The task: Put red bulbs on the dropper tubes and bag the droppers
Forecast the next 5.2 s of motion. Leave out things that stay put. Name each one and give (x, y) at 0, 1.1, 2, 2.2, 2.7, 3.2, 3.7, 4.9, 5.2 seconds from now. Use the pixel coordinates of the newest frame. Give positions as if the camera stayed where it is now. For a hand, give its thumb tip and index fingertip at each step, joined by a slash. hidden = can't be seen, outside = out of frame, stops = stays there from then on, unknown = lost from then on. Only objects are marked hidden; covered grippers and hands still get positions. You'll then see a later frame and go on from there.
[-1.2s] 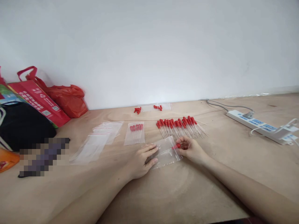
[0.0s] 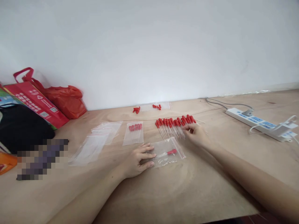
dropper with red bulb: hidden (187, 136) (163, 153) (163, 154) (163, 154) (163, 154) (163, 154) hidden hidden
dropper with red bulb: hidden hidden hidden hidden (187, 127) (185, 126) (186, 138) (161, 151) (161, 151)
left hand: (153, 164)/(157, 156) (153, 165)/(156, 153) (152, 163)/(156, 149) (152, 163)/(156, 150) (153, 165)/(157, 154) stops
right hand: (183, 132)/(181, 132) (192, 125)/(194, 125) (172, 149)/(173, 151) (172, 151)/(171, 153) (180, 119)/(180, 119) (184, 113)/(184, 114) (192, 127)/(193, 127) (180, 125)/(179, 125) (176, 122)/(176, 123)

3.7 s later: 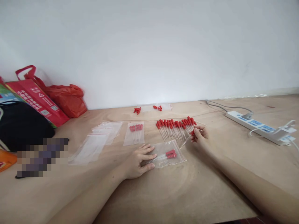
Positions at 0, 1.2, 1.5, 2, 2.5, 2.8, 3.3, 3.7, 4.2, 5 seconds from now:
dropper with red bulb: (187, 139) (163, 152) (163, 152) (163, 152) hidden hidden hidden hidden hidden hidden
dropper with red bulb: hidden hidden (183, 130) (187, 136) (173, 143) (167, 148) (163, 150) stops
left hand: (154, 167)/(158, 156) (154, 167)/(159, 154) (153, 168)/(160, 156) (154, 168)/(158, 153) stops
right hand: (194, 128)/(194, 129) (181, 126)/(180, 126) (177, 123)/(177, 124) (193, 122)/(194, 122) (181, 136)/(185, 137) (173, 142)/(174, 142) (170, 143)/(171, 143) (168, 145)/(172, 146) (183, 125)/(182, 126) (186, 122)/(185, 121)

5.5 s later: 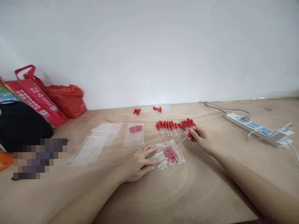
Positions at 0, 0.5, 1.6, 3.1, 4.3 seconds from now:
clear zip bag: (165, 155) (165, 155) (163, 155) (126, 134) (126, 134)
dropper with red bulb: (184, 139) (174, 144) (161, 151) hidden hidden
left hand: (153, 167)/(162, 161) (153, 167)/(161, 158) (153, 167)/(159, 151) (133, 130)/(127, 127) unknown
right hand: (190, 130)/(190, 134) (182, 136)/(181, 137) (172, 147)/(174, 153) (173, 151)/(170, 149) (181, 140)/(179, 140)

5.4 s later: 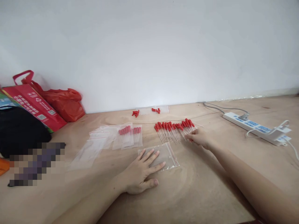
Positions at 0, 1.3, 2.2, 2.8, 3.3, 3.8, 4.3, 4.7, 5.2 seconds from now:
clear zip bag: hidden (159, 158) (159, 158) (157, 157) (160, 158) (161, 157) (165, 158) stops
dropper with red bulb: (185, 134) (183, 138) (174, 146) (166, 155) (166, 153) (159, 157) (165, 156) stops
right hand: (186, 137)/(191, 142) (177, 137)/(182, 139) (176, 138)/(179, 139) (172, 155)/(174, 151) (172, 151)/(173, 151) (168, 155)/(167, 155) (179, 153)/(176, 152) (181, 130)/(178, 129) (179, 130)/(177, 130)

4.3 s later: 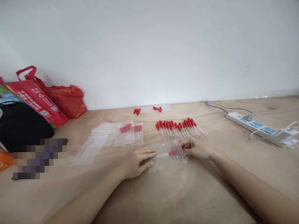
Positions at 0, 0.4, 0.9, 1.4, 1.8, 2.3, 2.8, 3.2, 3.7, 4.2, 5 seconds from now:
dropper with red bulb: hidden (183, 132) (183, 133) (191, 137) (187, 139) (170, 147) (169, 149) (167, 151) stops
dropper with red bulb: hidden hidden hidden (177, 131) (177, 131) (177, 131) (177, 131) (177, 131) (177, 131) (177, 131) (191, 141)
right hand: (180, 152)/(177, 151) (182, 129)/(180, 128) (180, 129)/(179, 129) (189, 122)/(191, 122) (193, 127)/(196, 128) (178, 144)/(182, 143) (178, 144)/(182, 148) (176, 149)/(174, 150) (179, 151)/(176, 152) (176, 125)/(175, 124) (196, 128)/(195, 126)

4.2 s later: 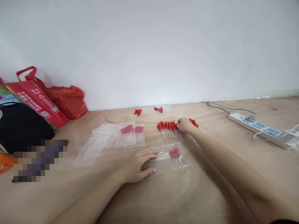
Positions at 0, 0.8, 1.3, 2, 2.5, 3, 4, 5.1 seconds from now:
dropper with red bulb: (179, 132) (194, 143) (187, 148) (169, 153) (167, 153) (166, 152) (166, 152) hidden
dropper with red bulb: hidden (178, 133) (178, 133) (178, 133) (178, 133) (179, 132) (191, 146) (166, 152)
right hand: (178, 126)/(177, 125) (199, 129)/(197, 128) (193, 137)/(193, 137) (182, 150)/(186, 150) (181, 152)/(185, 159) (175, 122)/(173, 123) (199, 134)/(199, 134) (182, 156)/(183, 154)

